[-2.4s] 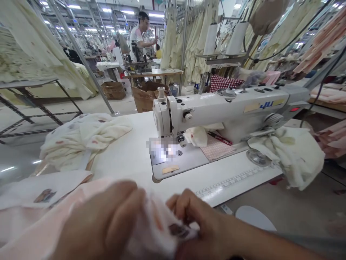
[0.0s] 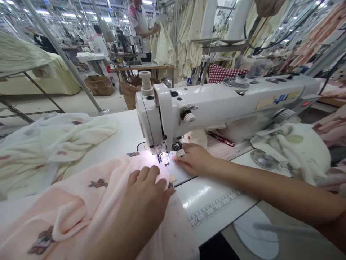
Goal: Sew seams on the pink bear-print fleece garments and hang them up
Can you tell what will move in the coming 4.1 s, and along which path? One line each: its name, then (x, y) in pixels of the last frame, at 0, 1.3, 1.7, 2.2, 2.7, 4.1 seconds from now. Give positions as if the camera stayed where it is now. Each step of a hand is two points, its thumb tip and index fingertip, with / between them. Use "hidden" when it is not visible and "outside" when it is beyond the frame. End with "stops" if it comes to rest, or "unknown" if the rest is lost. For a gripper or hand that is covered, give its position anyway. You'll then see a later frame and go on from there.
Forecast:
pink bear-print fleece garment: (92, 209) (100, 202) (101, 196) (87, 195) (75, 179) (87, 187)
left hand: (167, 185)/(164, 182) (159, 184)/(165, 180) (155, 167)/(157, 164) (149, 171)/(151, 169) (147, 144)/(149, 144) (158, 170)/(158, 161)
right hand: (176, 164)/(175, 163) (174, 202)/(173, 197) (168, 183)/(166, 177) (182, 220)/(173, 204) (172, 170)/(168, 166) (165, 177)/(163, 173)

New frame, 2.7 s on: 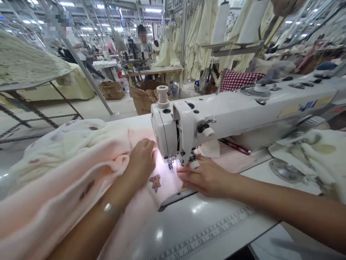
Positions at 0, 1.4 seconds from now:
pink bear-print fleece garment: (92, 188) (101, 195)
left hand: (158, 152)/(159, 152) (169, 179)/(169, 170)
right hand: (183, 180)/(179, 175) (176, 186)/(173, 182)

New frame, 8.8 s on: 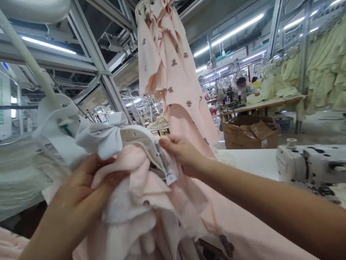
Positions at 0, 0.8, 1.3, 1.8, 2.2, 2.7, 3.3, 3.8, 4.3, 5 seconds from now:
pink bear-print fleece garment: (200, 217) (241, 208) (309, 204) (309, 204) (249, 202) (242, 196) (252, 199) (257, 198) (257, 198) (255, 194)
left hand: (124, 165)/(117, 161) (273, 236)/(266, 210) outside outside (277, 206)/(278, 211) (269, 197)/(272, 204) (290, 222)/(292, 215) (288, 202)/(292, 210) (301, 226)/(300, 212) (304, 225)/(304, 211)

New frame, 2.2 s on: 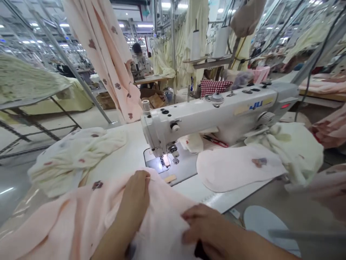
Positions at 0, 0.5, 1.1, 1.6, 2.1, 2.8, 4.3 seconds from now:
pink bear-print fleece garment: (100, 220) (101, 206) (113, 202) (121, 194) (121, 194) (120, 189) (113, 184)
left hand: (147, 181)/(149, 183) (146, 170)/(149, 174) (158, 185)/(161, 175) (158, 166)/(161, 170) (164, 183)/(165, 169) (166, 180)/(167, 167) (160, 175)/(159, 165)
right hand: (197, 245)/(183, 253) (194, 210)/(185, 211) (201, 213)/(193, 214) (205, 211)/(196, 210) (203, 209)/(196, 207) (203, 209)/(193, 205) (174, 189)/(174, 189)

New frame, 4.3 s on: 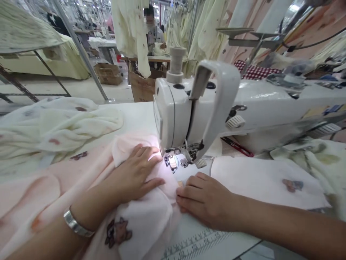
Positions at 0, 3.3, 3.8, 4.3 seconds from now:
pink bear-print fleece garment: (89, 195) outside outside outside
left hand: (164, 181)/(162, 164) (169, 221)/(172, 212) (167, 219)/(172, 210) (165, 219)/(171, 211)

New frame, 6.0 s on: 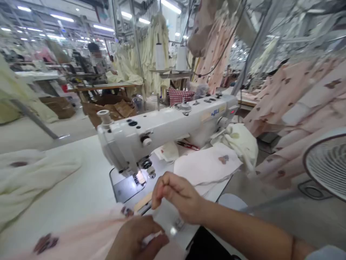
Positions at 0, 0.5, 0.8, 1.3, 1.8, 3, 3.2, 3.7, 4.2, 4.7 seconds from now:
pink bear-print fleece garment: (86, 238) outside outside outside outside outside outside (67, 252) (94, 235) outside
pointed metal tool with cord: (149, 205) (200, 156) stops
left hand: (165, 233)/(162, 241) (123, 211)/(125, 198) (123, 214)/(127, 214) (122, 198)/(124, 206) (123, 205)/(124, 215) (142, 212)/(140, 191) (141, 205)/(139, 186) (144, 206)/(147, 195) (172, 247)/(174, 235) (151, 225)/(144, 203)
right hand: (161, 189)/(158, 200) (186, 213)/(175, 202) (180, 249)/(169, 239) (176, 253)/(171, 250) outside (187, 241)/(178, 242) (184, 236)/(174, 237) (183, 233)/(177, 232) (190, 230)/(190, 231) (187, 231)/(182, 235)

